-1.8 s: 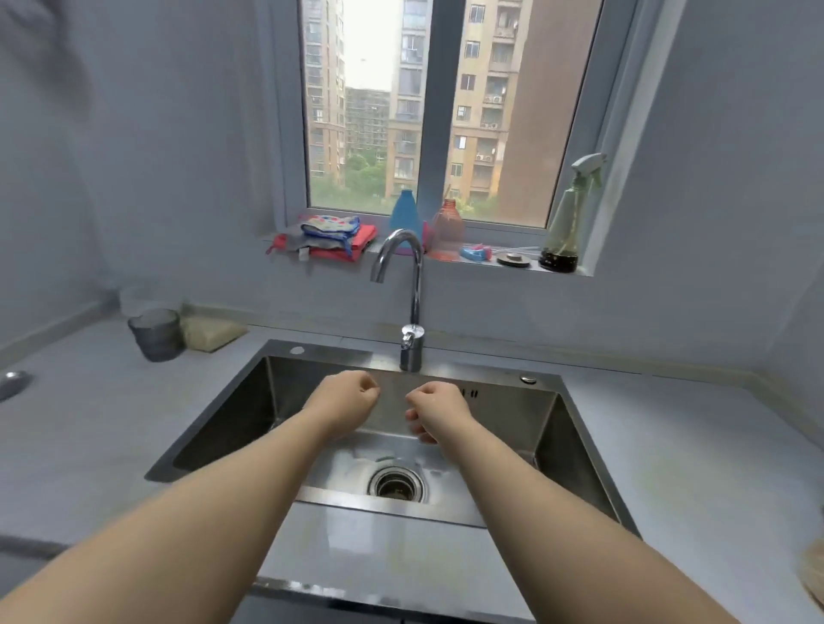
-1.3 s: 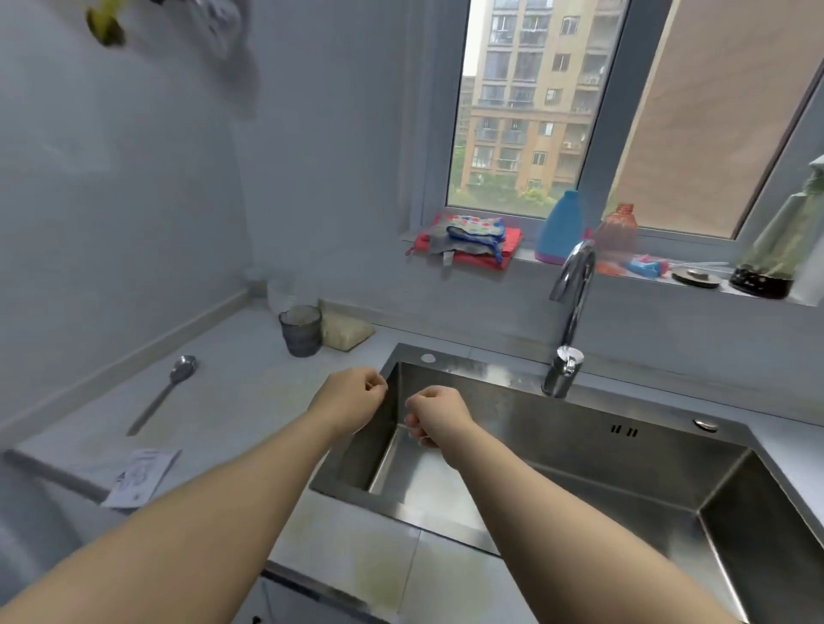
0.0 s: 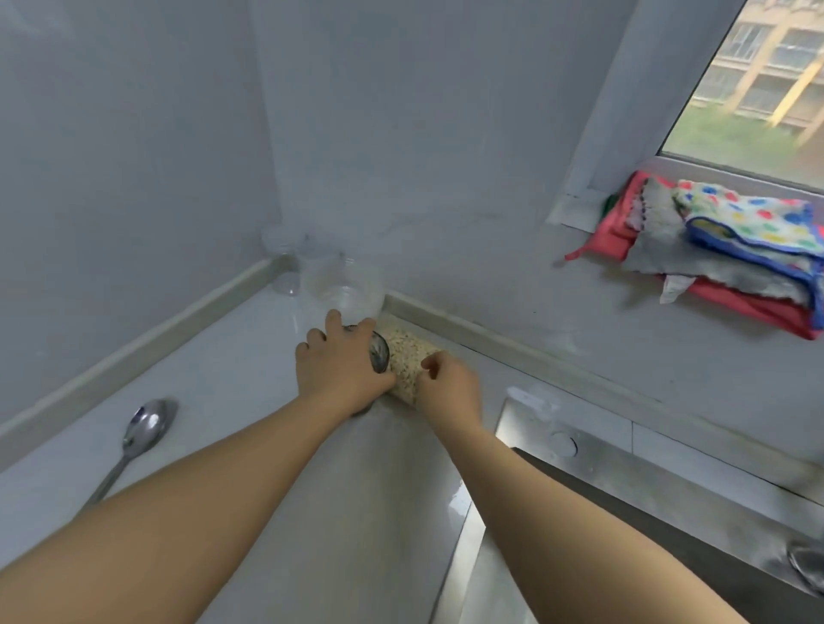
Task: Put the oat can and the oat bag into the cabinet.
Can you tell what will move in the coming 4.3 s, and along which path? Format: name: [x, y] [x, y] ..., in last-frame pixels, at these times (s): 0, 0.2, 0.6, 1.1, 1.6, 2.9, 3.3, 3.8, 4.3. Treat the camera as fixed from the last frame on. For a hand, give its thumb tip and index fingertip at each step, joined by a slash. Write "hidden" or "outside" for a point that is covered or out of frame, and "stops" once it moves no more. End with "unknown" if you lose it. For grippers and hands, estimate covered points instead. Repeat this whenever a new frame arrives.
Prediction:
dark glass cup: [358, 364] [347, 367] [314, 368] [310, 368] [310, 368] hidden hidden hidden hidden
clear bag of oats: [408, 360] [399, 354] [391, 355] [433, 384] [444, 374] hidden hidden hidden hidden
left hand: [392, 369]/[369, 312] [379, 370]/[362, 320] [350, 373]/[335, 323] [410, 376]/[418, 354] [421, 342]/[413, 351] unknown
right hand: [426, 373]/[420, 362] [389, 369]/[399, 344] [410, 380]/[408, 343] [457, 401]/[455, 378] [465, 407]/[480, 383] unknown

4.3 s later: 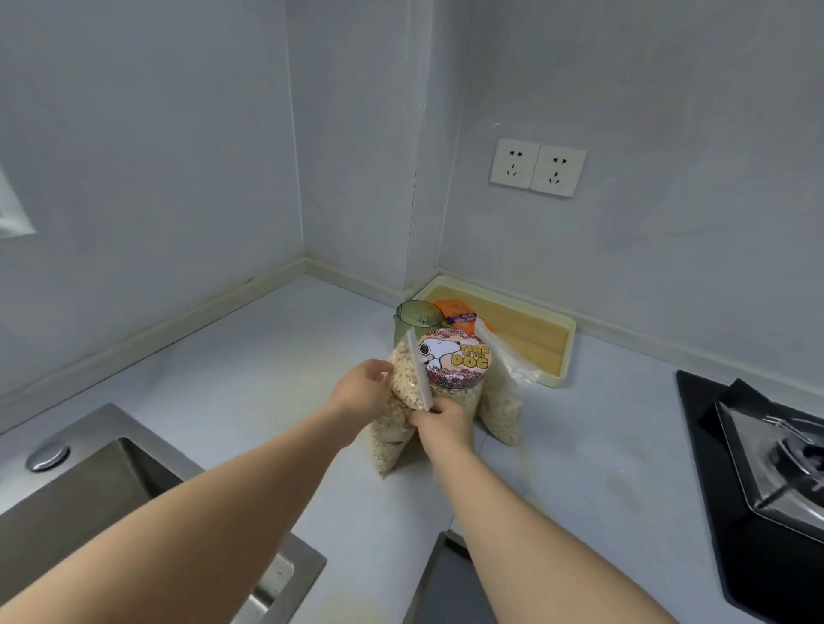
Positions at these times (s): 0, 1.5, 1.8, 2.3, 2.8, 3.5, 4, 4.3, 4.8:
left hand: [374, 385]/[389, 364] outside outside outside outside outside unknown
right hand: [413, 414]/[408, 402] outside outside outside outside outside unknown

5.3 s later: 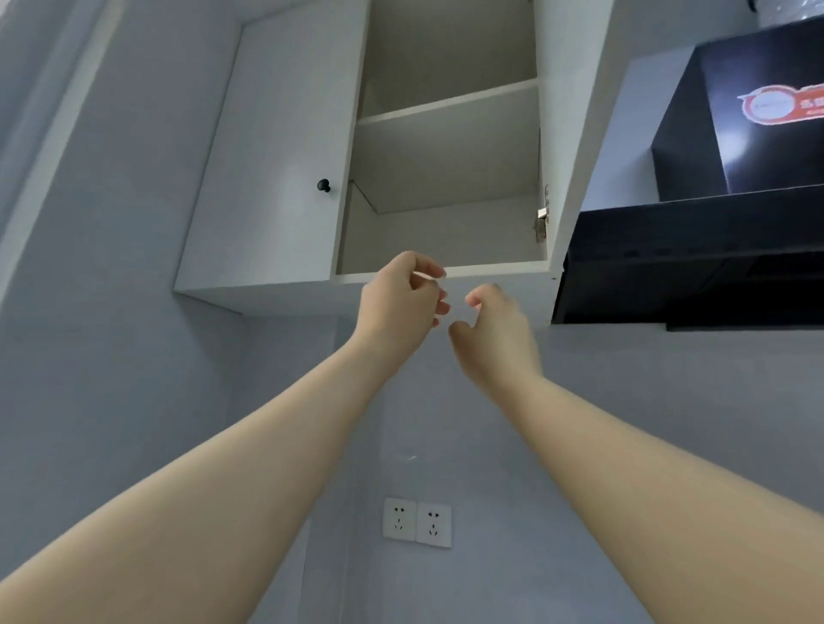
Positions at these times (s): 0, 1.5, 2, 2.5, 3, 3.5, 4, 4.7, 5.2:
clear bag of oats: hidden outside outside [295, 552] [347, 356] [388, 257] [431, 222] [452, 231] [460, 232]
clear bag of oats: hidden outside outside [380, 556] [405, 360] [439, 250] [473, 216] [482, 240] [492, 230]
left hand: [415, 286]/[442, 275] outside outside [291, 514]/[295, 505] [341, 323]/[342, 320] [369, 225]/[378, 220] [406, 201]/[420, 195] [463, 234]/[440, 213] [452, 248]/[431, 239]
right hand: [466, 320]/[469, 292] outside outside [410, 504]/[404, 508] [435, 326]/[430, 333] [462, 216]/[461, 218] [493, 183]/[490, 191] [472, 237]/[483, 227] [492, 240]/[497, 206]

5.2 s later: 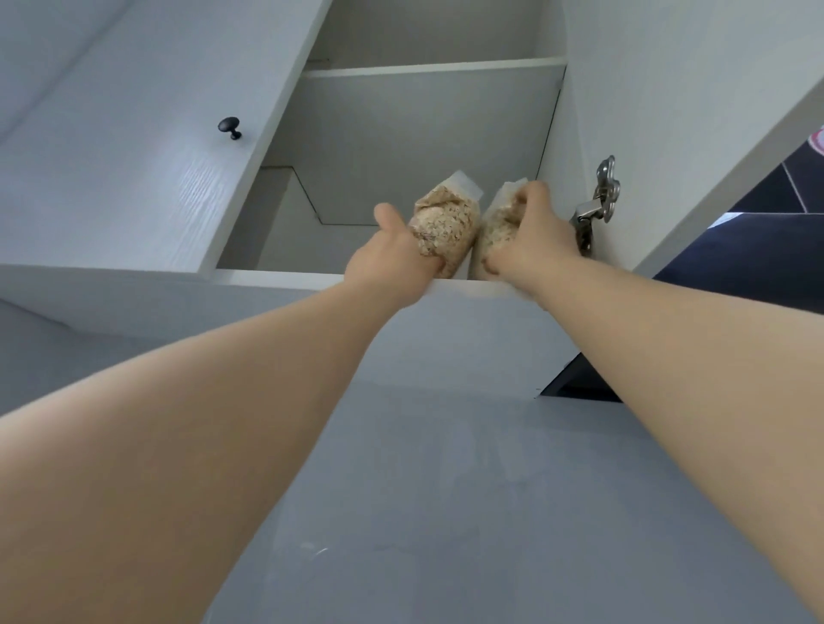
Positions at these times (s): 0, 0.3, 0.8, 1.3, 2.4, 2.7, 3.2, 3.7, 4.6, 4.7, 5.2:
clear bag of oats: [445, 228] [493, 245] [497, 259] [500, 251] stops
clear bag of oats: [500, 232] [520, 259] [531, 256] [543, 253] stops
left hand: [429, 253]/[396, 232] [465, 259]/[445, 232] [453, 268]/[452, 273] [468, 271]/[460, 288] outside unknown
right hand: [498, 247]/[511, 195] [530, 254]/[520, 234] [534, 264]/[530, 254] [505, 267]/[511, 266] outside unknown

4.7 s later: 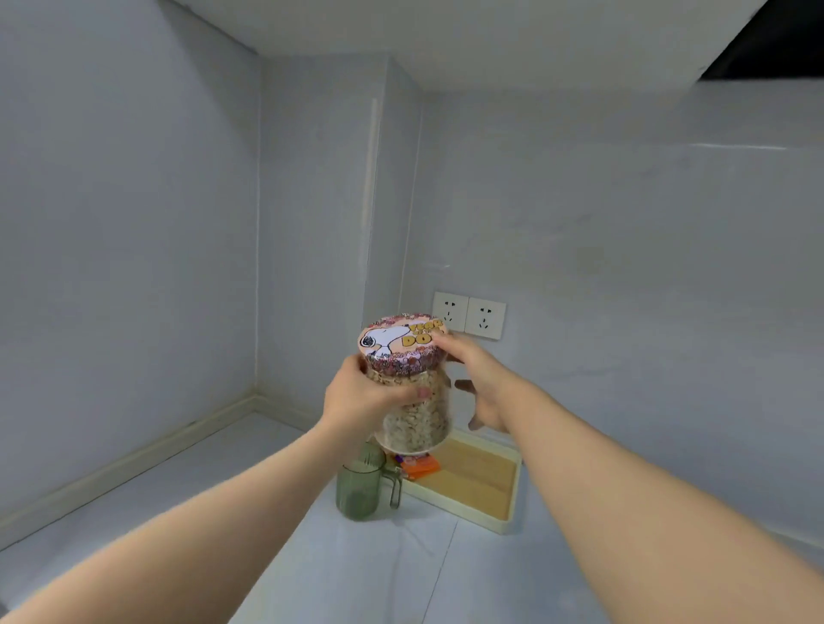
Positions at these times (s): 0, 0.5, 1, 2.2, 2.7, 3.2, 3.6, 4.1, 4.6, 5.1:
oat can with cartoon lid: [407, 385] [445, 86] outside outside outside outside outside stops
left hand: [435, 391]/[388, 356] [472, 77]/[406, 37] outside outside outside outside outside outside unknown
right hand: [426, 335]/[435, 334] outside/[460, 23] outside outside outside outside outside outside unknown

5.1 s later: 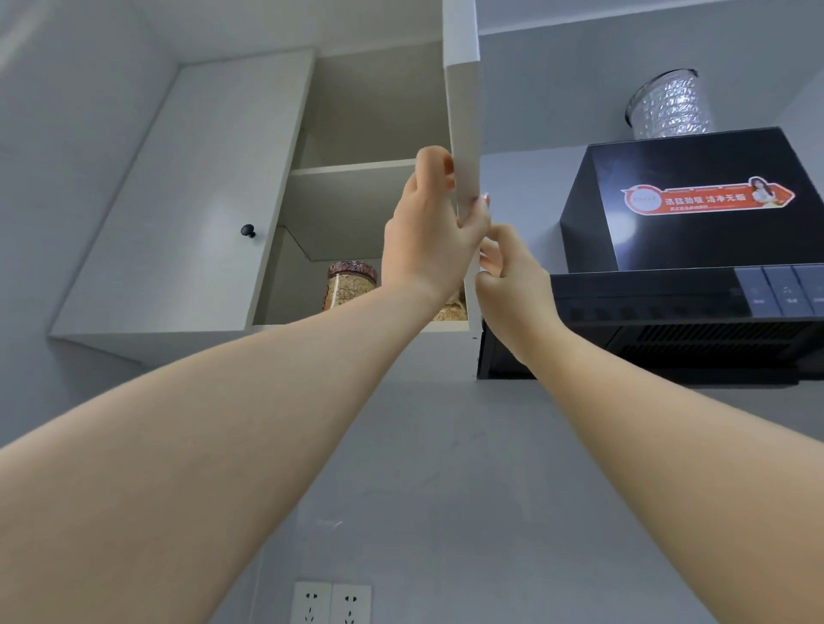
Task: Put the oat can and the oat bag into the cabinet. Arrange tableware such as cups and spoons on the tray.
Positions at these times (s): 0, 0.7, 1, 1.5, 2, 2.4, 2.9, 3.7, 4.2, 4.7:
white cabinet door with black knob: [462, 103] [367, 125] [359, 151] [357, 173] [367, 198] [370, 216] [370, 228] [376, 300] hidden hidden
left hand: [484, 189]/[456, 173] [331, 228]/[340, 256] [296, 261]/[306, 277] [310, 335]/[320, 288] [319, 354]/[324, 307] [327, 362]/[324, 314] [329, 366]/[328, 320] [342, 456]/[348, 433] outside outside
right hand: [495, 274]/[468, 226] [400, 291]/[373, 274] [380, 306]/[365, 288] [358, 329]/[353, 311] [358, 348]/[356, 309] [357, 354]/[358, 316] [355, 354]/[359, 320] [404, 462]/[402, 459] outside outside

